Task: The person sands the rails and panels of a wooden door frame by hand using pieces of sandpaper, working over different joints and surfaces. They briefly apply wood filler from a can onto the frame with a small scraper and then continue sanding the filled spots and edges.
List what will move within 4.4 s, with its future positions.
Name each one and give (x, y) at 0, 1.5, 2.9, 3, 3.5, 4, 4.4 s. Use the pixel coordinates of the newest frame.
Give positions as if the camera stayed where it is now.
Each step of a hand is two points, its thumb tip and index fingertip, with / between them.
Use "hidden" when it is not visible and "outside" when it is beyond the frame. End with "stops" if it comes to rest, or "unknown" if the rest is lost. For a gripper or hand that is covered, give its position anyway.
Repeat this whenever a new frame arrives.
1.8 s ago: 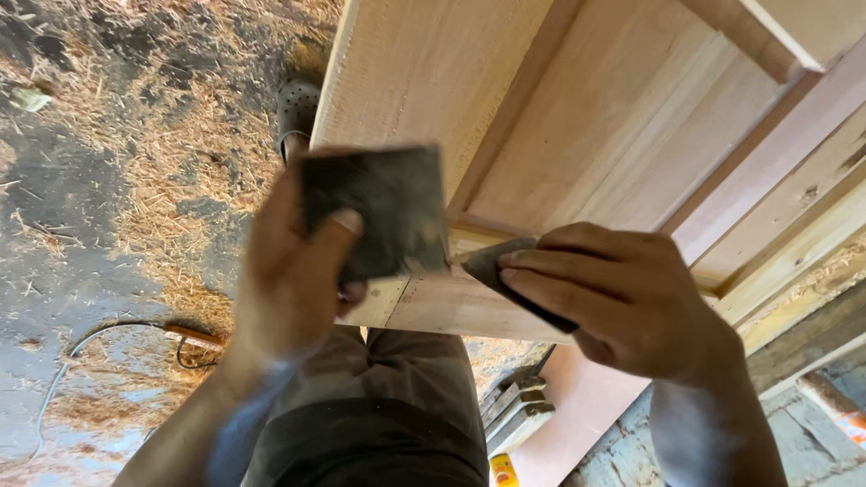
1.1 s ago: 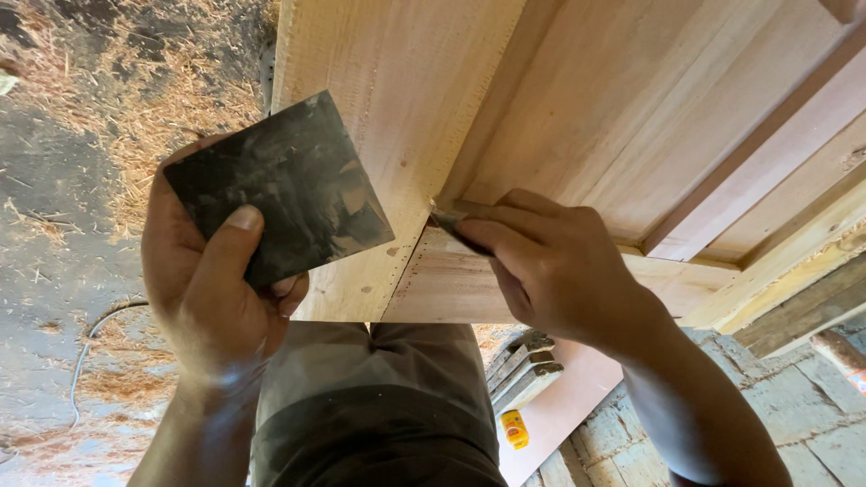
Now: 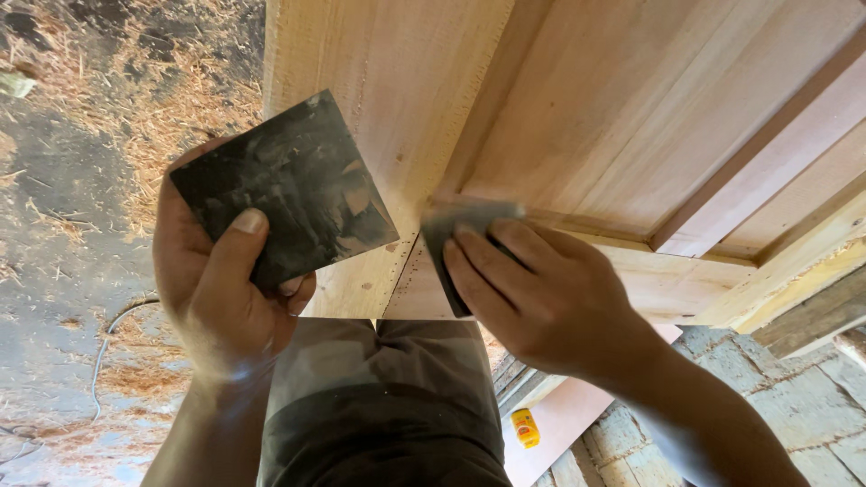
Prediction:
larger square metal scraper: (286, 189) (402, 241) (249, 252) (257, 248) (278, 250) (367, 260) (355, 270)
smaller dark metal scraper: (467, 253) (521, 285) (505, 231) (488, 227) (478, 221) (503, 292) (512, 288)
left hand: (256, 217)/(245, 158) (373, 262)/(363, 206) (232, 275)/(208, 220) (241, 272)/(216, 220) (261, 274)/(240, 224) (340, 280)/(323, 221) (332, 289)/(319, 225)
right hand: (479, 289)/(459, 250) (543, 316)/(552, 268) (509, 269)/(477, 256) (495, 266)/(466, 253) (487, 275)/(458, 254) (516, 299)/(514, 263) (509, 294)/(487, 277)

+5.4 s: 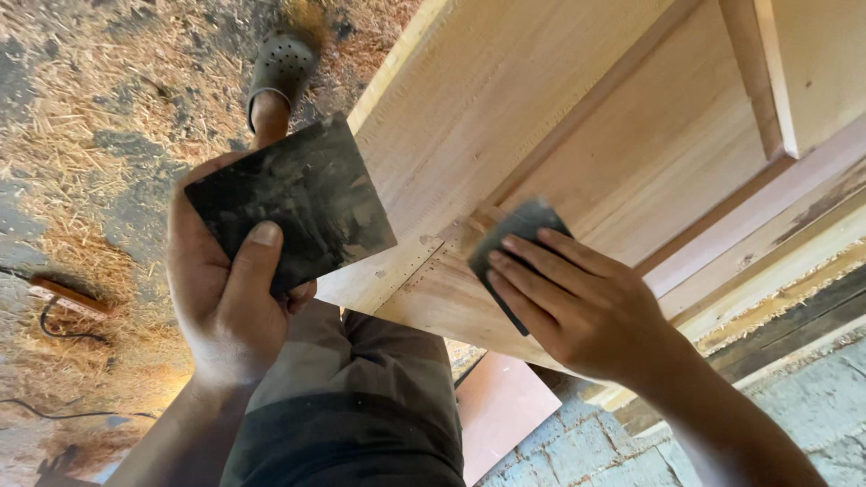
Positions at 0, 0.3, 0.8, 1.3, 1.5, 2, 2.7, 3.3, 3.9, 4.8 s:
larger square metal scraper: (291, 204) (315, 211) (381, 232) (355, 183) (351, 181) (356, 178) (353, 187) (397, 200) (359, 130) (310, 140)
smaller dark metal scraper: (521, 260) (491, 258) (525, 317) (492, 255) (487, 267) (481, 269) (454, 295) (536, 315) (470, 286) (460, 286)
left hand: (268, 226)/(251, 161) (290, 234)/(281, 174) (352, 254)/(349, 184) (326, 201)/(317, 135) (322, 197)/(316, 129) (326, 192)/(323, 129) (324, 201)/(322, 135) (368, 203)/(387, 139) (324, 133)/(334, 69) (290, 141)/(296, 77)
right hand: (507, 294)/(488, 273) (488, 308)/(470, 278) (528, 325)/(529, 301) (503, 278)/(503, 236) (482, 287)/(479, 241) (496, 294)/(480, 249) (435, 322)/(442, 272) (520, 324)/(534, 289) (479, 308)/(480, 270) (416, 326)/(456, 270)

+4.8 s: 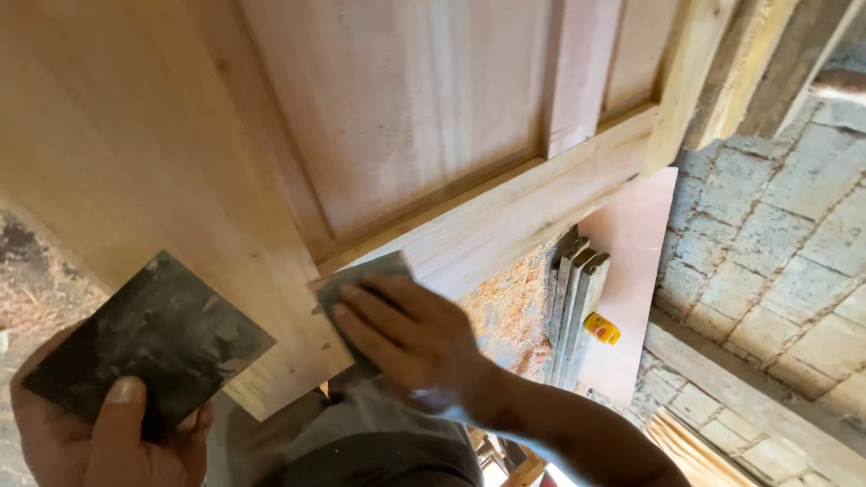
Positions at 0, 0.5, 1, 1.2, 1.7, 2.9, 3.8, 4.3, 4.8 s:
larger square metal scraper: (152, 346) (190, 330) (293, 319) (90, 472) (106, 455) hidden hidden hidden hidden
smaller dark metal scraper: (365, 304) (384, 340) (418, 281) (398, 304) (355, 299) (272, 325) hidden hidden hidden
left hand: (133, 374)/(93, 328) (194, 365)/(140, 297) (250, 354)/(210, 310) (154, 472)/(84, 459) outside/(26, 454) unknown
right hand: (361, 361)/(342, 307) (397, 358)/(388, 313) (452, 300)/(427, 280) (420, 337)/(378, 314) (370, 315)/(335, 296) (306, 325)/(268, 274) unknown

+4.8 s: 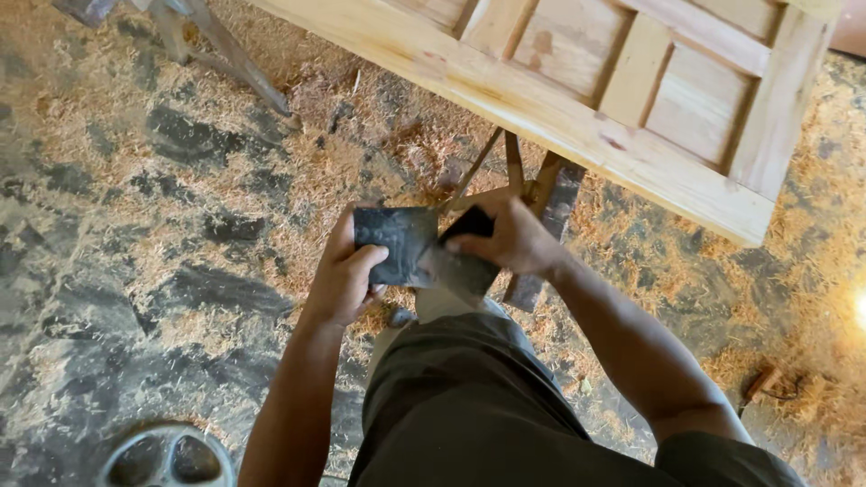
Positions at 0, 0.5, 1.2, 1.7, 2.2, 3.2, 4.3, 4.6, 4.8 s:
larger square metal scraper: (394, 246) (371, 118) (426, 55) (404, 14) (421, 14) (436, 48) (450, 65) (460, 54) (466, 53)
smaller dark metal scraper: (463, 253) (439, 141) (476, 48) (387, 18) (464, 61) (457, 84) (485, 132) (480, 156) (478, 164)
left hand: (381, 250)/(381, 212) (360, 124)/(355, 94) (412, 48)/(429, 55) outside (398, 4)/(418, 0) (421, 42)/(439, 31) (431, 57)/(457, 43) (442, 60)/(456, 40) (449, 68)/(457, 52)
right hand: (456, 244)/(452, 232) (430, 132)/(425, 123) (495, 35)/(495, 40) (415, 3)/(417, 18) (455, 73)/(470, 70) (454, 99)/(468, 83) (480, 139)/(490, 125) (461, 145)/(459, 125) (476, 158)/(484, 146)

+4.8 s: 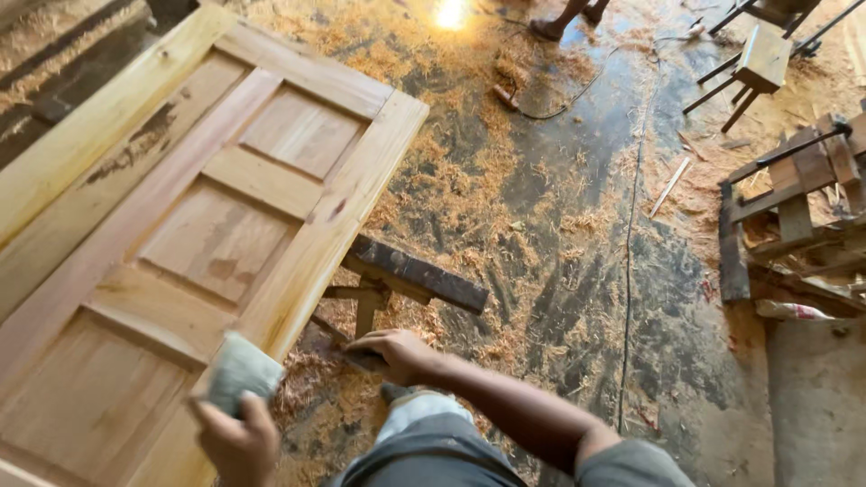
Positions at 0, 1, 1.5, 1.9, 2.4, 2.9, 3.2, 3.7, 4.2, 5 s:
larger square metal scraper: (241, 376) (360, 373) (301, 409) (297, 432) (276, 431) outside outside outside outside outside
smaller dark metal scraper: (363, 358) (382, 361) (381, 365) (361, 375) (280, 450) (280, 440) (265, 477) (96, 456) outside outside
left hand: (256, 395)/(238, 387) (374, 389)/(356, 365) (296, 409)/(298, 407) (285, 445)/(282, 431) (280, 443)/(284, 440) (234, 483)/(247, 457) (156, 467)/(176, 445) outside outside outside
right hand: (357, 361)/(344, 352) (364, 347)/(359, 351) (379, 358)/(368, 351) (352, 369)/(347, 362) (303, 430)/(276, 426) (267, 409)/(275, 407) (258, 447)/(261, 447) (86, 431)/(85, 443) outside outside

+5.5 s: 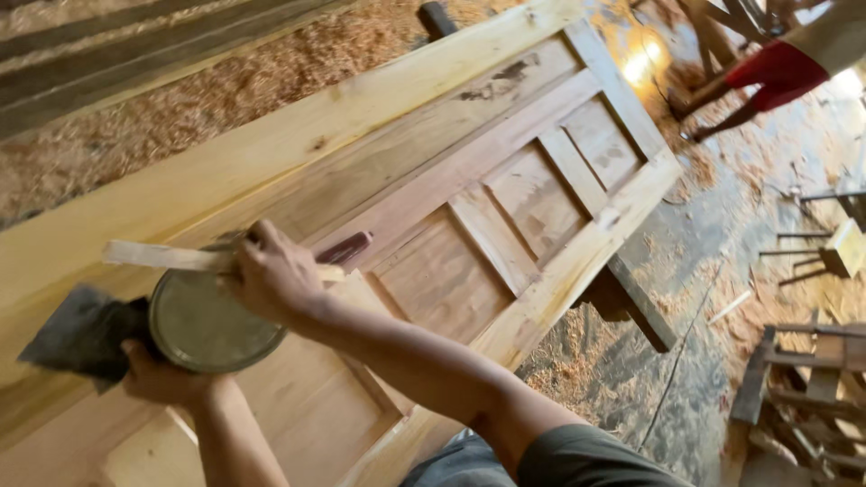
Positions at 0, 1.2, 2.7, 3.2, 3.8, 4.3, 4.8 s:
larger square metal scraper: (92, 338) (141, 416) (124, 403) (204, 366) (224, 373) (170, 419) (217, 455)
smaller dark metal scraper: (68, 329) (68, 453) (119, 411) (179, 377) (218, 375) (163, 422) (212, 457)
flat wooden stirring stick: (216, 261) (326, 240) (262, 284) (327, 315) (364, 303) (433, 227) (434, 214)
round metal can lid: (216, 311) (382, 207) (367, 244) (367, 244) (367, 244) (393, 218) (385, 206)
left hand: (113, 336)/(135, 299) (135, 444)/(137, 465) (136, 426)/(129, 419) (195, 404)/(194, 392) (210, 409)/(214, 402) (168, 461)/(168, 440) (215, 476)/(213, 468)
right hand: (207, 273)/(227, 240) (352, 244)/(338, 228) (280, 289)/(290, 287) (344, 315)/(322, 311) (382, 302)/(352, 300) (400, 221)/(404, 230) (405, 198)/(413, 205)

